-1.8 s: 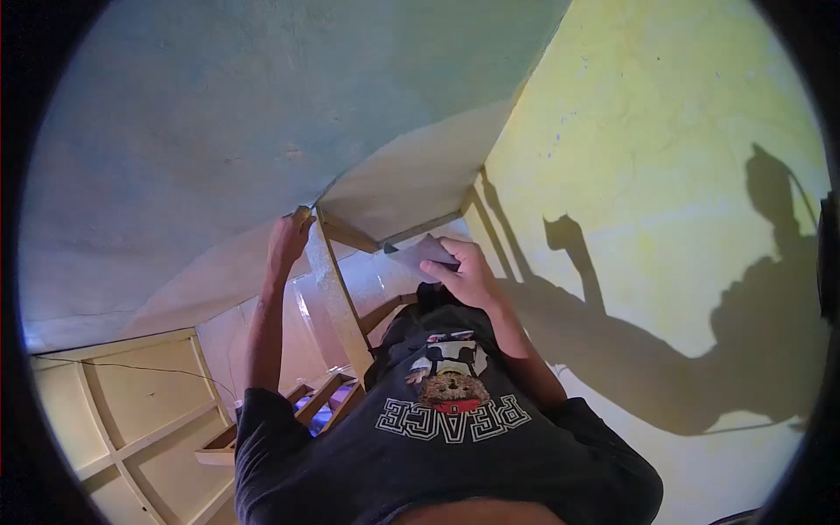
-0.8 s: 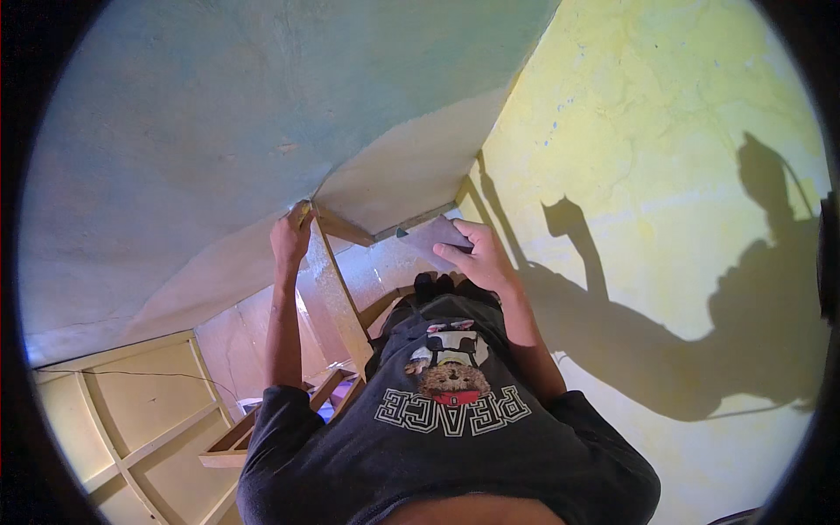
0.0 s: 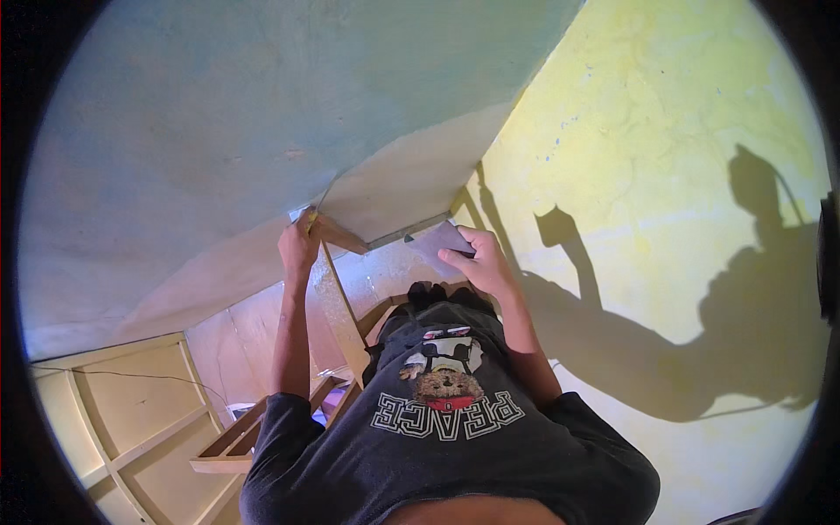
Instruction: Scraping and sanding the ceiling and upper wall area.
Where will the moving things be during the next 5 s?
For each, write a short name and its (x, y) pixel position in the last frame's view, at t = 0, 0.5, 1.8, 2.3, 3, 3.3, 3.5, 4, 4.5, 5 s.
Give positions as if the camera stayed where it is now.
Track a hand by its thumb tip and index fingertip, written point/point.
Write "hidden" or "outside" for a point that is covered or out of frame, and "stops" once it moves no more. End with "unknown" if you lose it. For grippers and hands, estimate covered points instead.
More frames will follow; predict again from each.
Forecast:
yellow-handled putty knife: (319, 202) (317, 207) (315, 218) (318, 215) (345, 188) (355, 176) (368, 165) (387, 175) (387, 184) (385, 193)
gray sandpaper sheet: (440, 247) (431, 251) (432, 254) (436, 256) (439, 249) (444, 246) (447, 242) (462, 245) (468, 244) (481, 241)
left hand: (320, 219)/(315, 212) (316, 224)/(311, 211) (318, 231)/(313, 217) (319, 227)/(313, 217) (349, 200)/(340, 192) (359, 186)/(350, 179) (369, 177)/(363, 172) (390, 187)/(383, 183) (390, 198)/(380, 195) (389, 209)/(379, 204)
right hand: (442, 253)/(448, 247) (434, 258)/(442, 251) (434, 262)/(439, 251) (439, 263)/(443, 252) (442, 256)/(446, 247) (445, 256)/(447, 246) (450, 251)/(452, 244) (464, 254)/(463, 240) (471, 253)/(472, 245) (481, 251)/(480, 238)

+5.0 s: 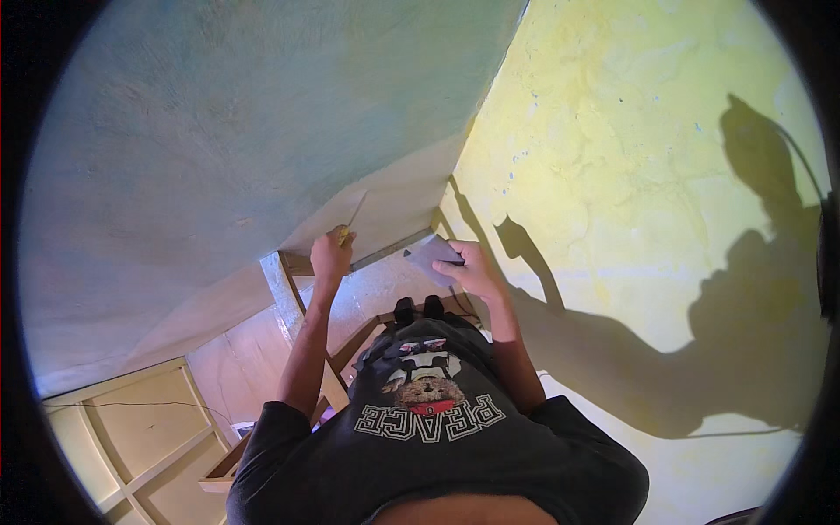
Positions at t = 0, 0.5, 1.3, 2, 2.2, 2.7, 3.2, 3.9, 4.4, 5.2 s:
yellow-handled putty knife: (350, 220) (350, 225) (358, 221) (415, 245) (424, 242) (418, 263) (453, 186) (452, 147) stops
gray sandpaper sheet: (434, 259) (435, 258) (435, 257) (432, 289) (434, 283) (429, 307) (380, 292) (347, 334) (342, 332) (367, 321)
left hand: (354, 235)/(346, 231) (353, 236)/(345, 233) (364, 230)/(355, 231) (414, 256)/(429, 261) (416, 259)/(431, 261) (408, 289)/(412, 284) (367, 286)/(372, 286) (335, 319)/(341, 318) (331, 320)/(342, 314) (356, 314)/(358, 299)
right hand: (435, 267)/(435, 256) (437, 265)/(441, 256) (439, 266)/(440, 253) (431, 291)/(425, 276) (423, 292)/(418, 277) (419, 292)/(416, 286) (455, 212)/(461, 184) (447, 163)/(458, 141) stops

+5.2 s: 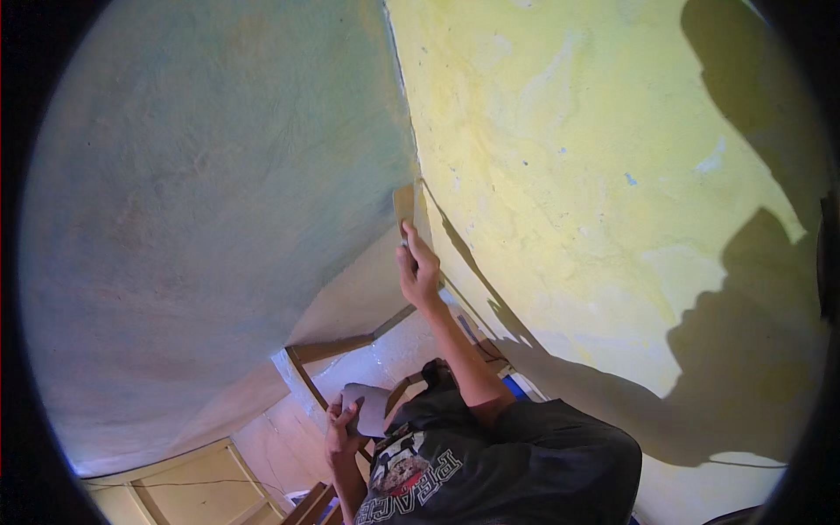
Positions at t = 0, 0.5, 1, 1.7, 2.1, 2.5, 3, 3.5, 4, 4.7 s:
yellow-handled putty knife: (406, 224) (402, 246) (397, 231) (404, 227) (402, 229) (403, 228) (401, 227) (398, 227) (396, 221) (418, 228)
left hand: (353, 405)/(355, 388) (351, 402)/(347, 391) (355, 401)/(349, 388) (351, 405)/(345, 390) (347, 402)/(344, 390) (350, 403)/(348, 391) (349, 403)/(347, 391) (350, 401)/(348, 390) (350, 406)/(348, 395) (337, 401)/(334, 386)
right hand: (401, 247)/(410, 221) (398, 265)/(403, 240) (394, 256)/(397, 229) (398, 252)/(402, 226) (396, 253)/(401, 225) (397, 252)/(402, 224) (396, 250)/(401, 222) (391, 248)/(400, 220) (388, 239)/(397, 213) (415, 249)/(421, 221)

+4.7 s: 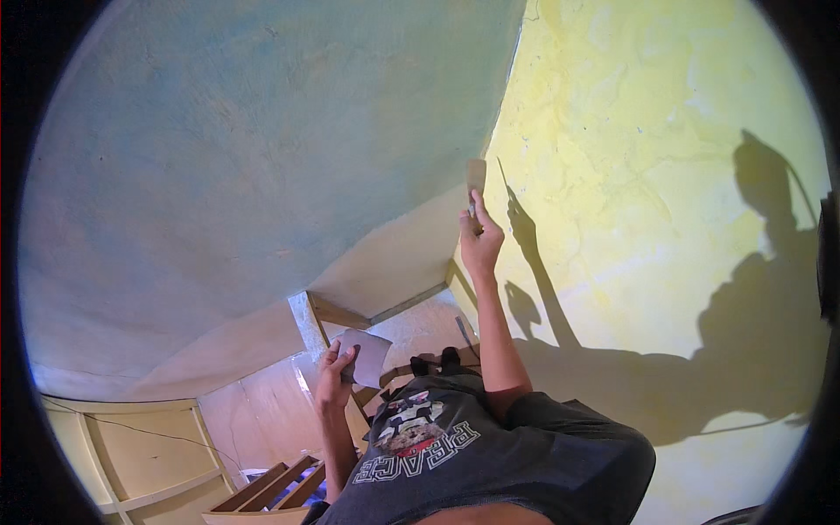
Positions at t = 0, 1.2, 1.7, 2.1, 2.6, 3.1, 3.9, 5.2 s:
yellow-handled putty knife: (474, 197) (457, 190) (453, 192) (448, 196) (452, 191) stops
right hand: (467, 214)/(477, 191) (447, 204)/(461, 183) (442, 210)/(456, 188) (439, 209)/(452, 188) (442, 209)/(456, 187) (451, 203)/(464, 181) (442, 202)/(457, 182) (443, 209)/(460, 188)

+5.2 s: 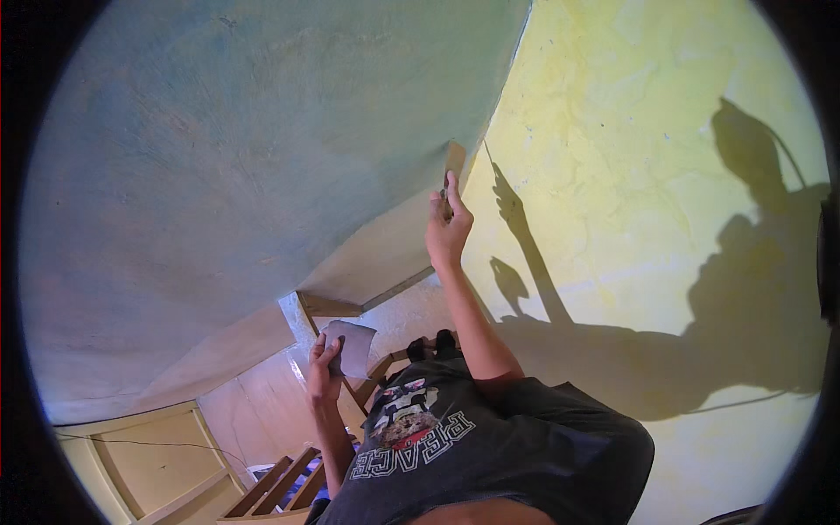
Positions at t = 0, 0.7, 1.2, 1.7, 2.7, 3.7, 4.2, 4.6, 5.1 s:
yellow-handled putty knife: (449, 179) (452, 178) (476, 161) (485, 169) (468, 159) (482, 55) (496, 24) outside outside
gray sandpaper sheet: (349, 348) (343, 348) (342, 350) (347, 342) (385, 341) (415, 333) (393, 326) (378, 351) (365, 365)
left hand: (334, 343)/(330, 327) (330, 340)/(332, 327) (330, 342)/(331, 328) (334, 336)/(335, 321) (370, 333)/(368, 319) (406, 329)/(395, 314) (374, 320)/(379, 307) (356, 348)/(358, 329) (344, 364)/(346, 345)
right hand: (436, 198)/(452, 174) (438, 195)/(455, 173) (462, 176)/(478, 157) (466, 190)/(485, 167) (457, 178)/(470, 154) (463, 88)/(486, 56) (480, 62)/(497, 26) (407, 14)/outside (419, 6)/outside

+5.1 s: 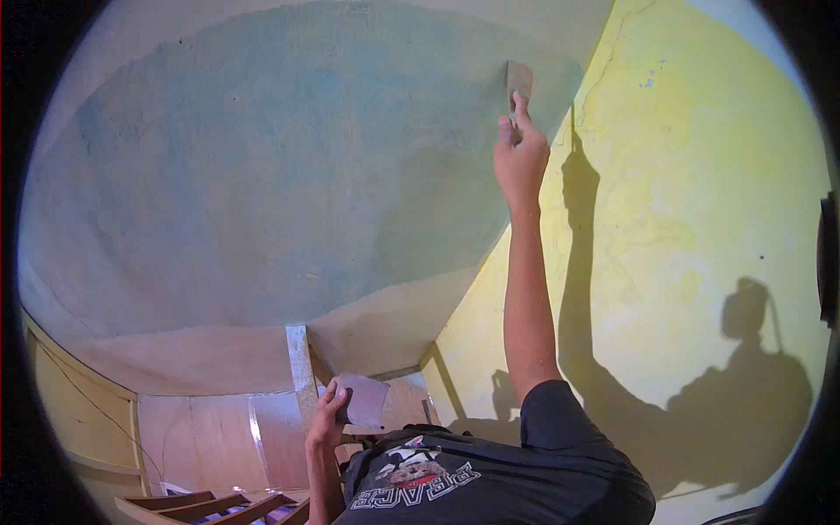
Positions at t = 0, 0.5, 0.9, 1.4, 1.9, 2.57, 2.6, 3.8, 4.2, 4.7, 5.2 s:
yellow-handled putty knife: (517, 105) (510, 105) (505, 103) (510, 87) (510, 79) (489, 68) (489, 67) (483, 64) (474, 59) (466, 55) (453, 50)
right hand: (506, 120)/(518, 94) (498, 121)/(508, 94) (496, 121)/(503, 94) (499, 107)/(505, 80) (497, 97)/(502, 71) (481, 86)/(486, 63) (481, 85)/(486, 61) (475, 78)/(478, 54) (467, 76)/(470, 53) (455, 71)/(458, 49) (440, 70)/(445, 47)

